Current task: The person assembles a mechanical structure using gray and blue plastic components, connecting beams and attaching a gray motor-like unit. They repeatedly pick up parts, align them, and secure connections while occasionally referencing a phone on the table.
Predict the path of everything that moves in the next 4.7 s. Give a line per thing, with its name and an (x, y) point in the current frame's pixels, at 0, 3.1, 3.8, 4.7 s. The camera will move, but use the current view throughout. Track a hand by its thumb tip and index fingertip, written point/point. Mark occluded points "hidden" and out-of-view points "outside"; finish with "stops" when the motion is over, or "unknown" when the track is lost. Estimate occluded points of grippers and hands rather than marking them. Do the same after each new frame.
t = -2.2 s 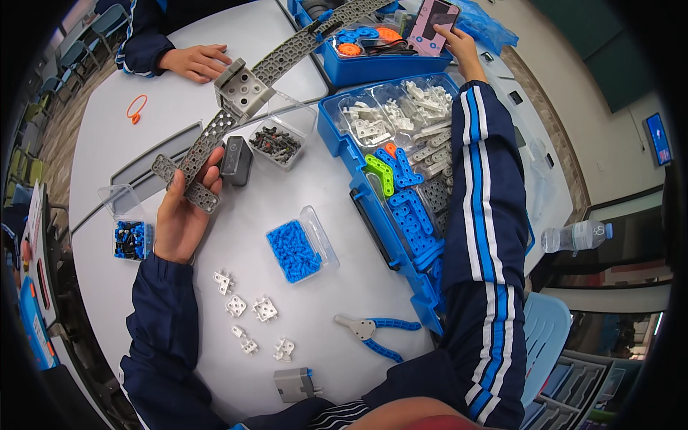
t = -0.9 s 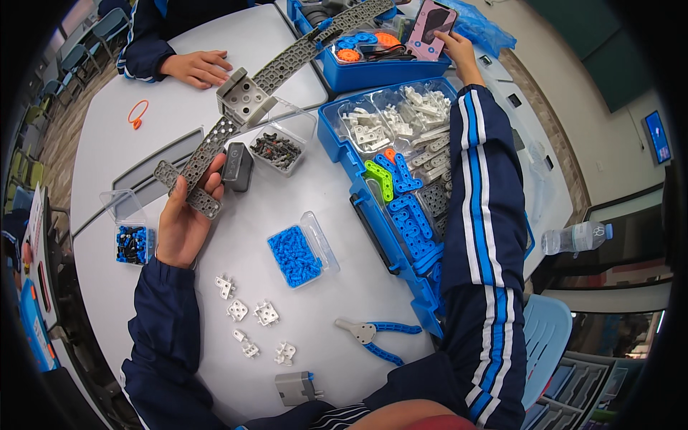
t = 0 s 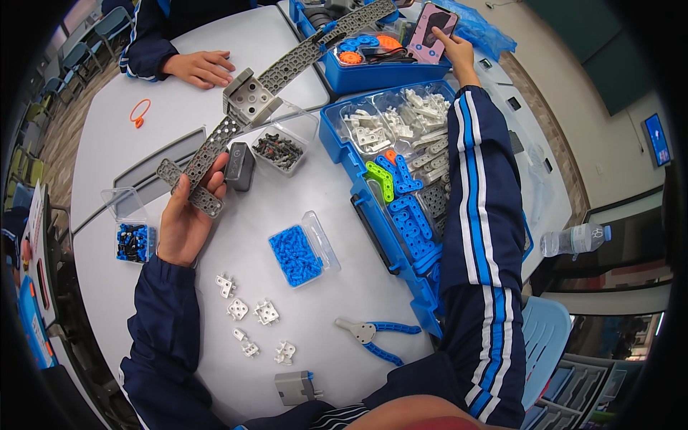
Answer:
gray perforated beam assembly: (252, 99) (304, 196) (458, 381) (467, 409)
left hand: (178, 176)/(209, 155) (185, 229)/(230, 212) (315, 374)/(383, 371) outside

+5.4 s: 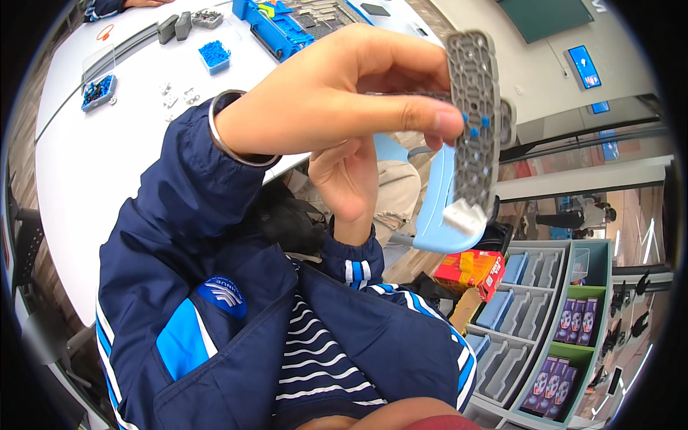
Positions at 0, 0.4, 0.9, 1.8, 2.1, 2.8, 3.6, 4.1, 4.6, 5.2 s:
gray perforated beam assembly: (473, 113) (468, 18) outside outside outside outside (289, 27) (278, 44) (272, 106) (269, 138)
gray motor unit with blue pins: (208, 160) (208, 160) (208, 160) (208, 160) (208, 160) (208, 160) (208, 160) (208, 160) (200, 172) (155, 166)
left hand: (443, 129)/(467, 100) (448, 21)/(461, 4) (426, 0)/outside outside outside outside outside (194, 113)/(199, 81) (206, 188)/(192, 148) (138, 179)/(146, 161)
right hand: (363, 110)/(348, 103) (393, 136)/(355, 147) (518, 21)/outside outside outside (505, 5)/(557, 6) (288, 89)/(325, 56) (314, 99)/(323, 66) (324, 129)/(316, 107) (328, 152)/(313, 133)

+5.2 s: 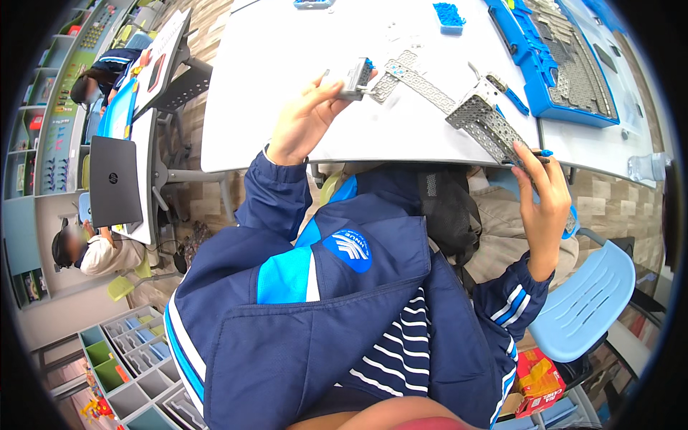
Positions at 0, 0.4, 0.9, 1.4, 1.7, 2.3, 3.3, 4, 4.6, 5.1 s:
gray perforated beam assembly: (478, 120) (469, 125) (468, 126) (465, 126) (464, 123) (466, 123) (467, 159) (504, 164) stops
gray motor unit with blue pins: (357, 80) (359, 83) (368, 85) (351, 71) (330, 74) (332, 63) (340, 56) stops
left hand: (335, 82)/(349, 73) (358, 92)/(351, 74) (367, 92)/(357, 76) (339, 72)/(339, 62) (314, 68)/(319, 64) (345, 75)/(323, 57) (387, 67)/(387, 89) (435, 64)/(430, 98) (443, 78)/(432, 109) (447, 80)/(434, 110)
right hand: (523, 171)/(520, 143) (514, 174)/(511, 144) (510, 176)/(508, 147) (507, 174)/(505, 147) (505, 173)/(504, 146) (505, 177)/(505, 153) (484, 213)/(493, 200) (546, 230)/(556, 219) (590, 104)/(591, 99) (595, 104)/(594, 96)

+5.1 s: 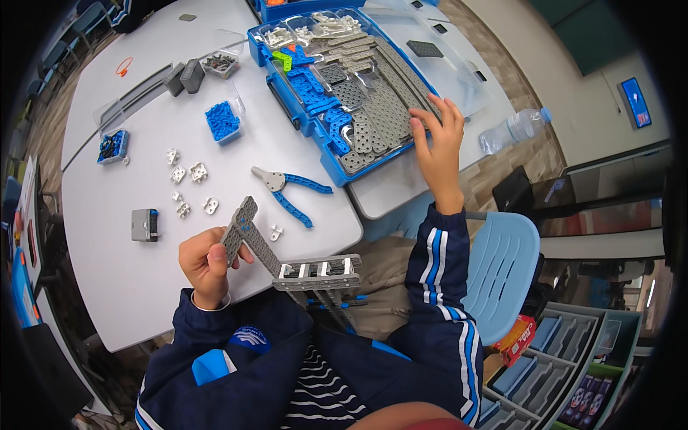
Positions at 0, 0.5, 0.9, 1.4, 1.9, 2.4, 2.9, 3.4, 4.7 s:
right hand: (415, 120)/(412, 111) (398, 97)/(389, 86) (404, 88)/(404, 75) (395, 90)/(392, 77) (397, 87)/(379, 80) (392, 101)/(377, 81) (408, 118)/(379, 81) (382, 112)/(389, 97) (406, 108)/(389, 106)

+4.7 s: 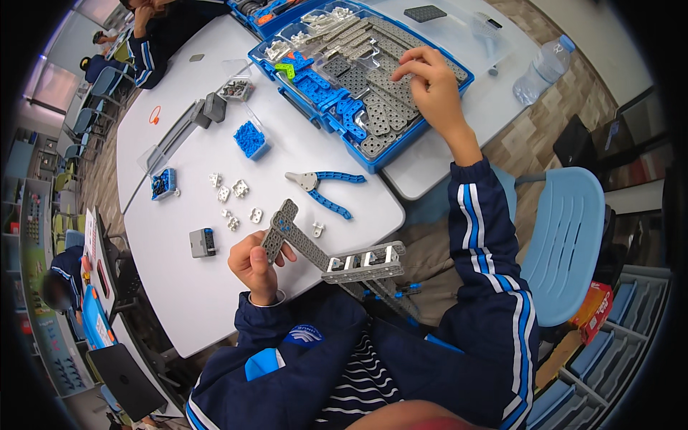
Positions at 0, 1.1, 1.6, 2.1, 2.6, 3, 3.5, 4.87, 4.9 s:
gray perforated beam assembly: (363, 264) (362, 264) (362, 264) (361, 266) (358, 268) (358, 273) (356, 280) stops
long flat gray perforated beam: hidden hidden hidden hidden hidden hidden hidden (500, 158) (492, 215)
left hand: (254, 249)/(269, 262) (259, 245)/(276, 256) (261, 238)/(275, 254) (264, 234)/(280, 250) (268, 233)/(283, 247) (273, 235)/(288, 251) (280, 244)/(291, 259) (266, 237)/(284, 248) (265, 239)/(281, 249)
right hand: (418, 78)/(400, 81) (399, 57)/(389, 60) (398, 70)/(387, 60) (429, 92)/(384, 56) (439, 92)/(387, 59) (449, 92)/(388, 60) (427, 84)/(394, 55) (414, 244)/(354, 81) (403, 270)/(351, 111)

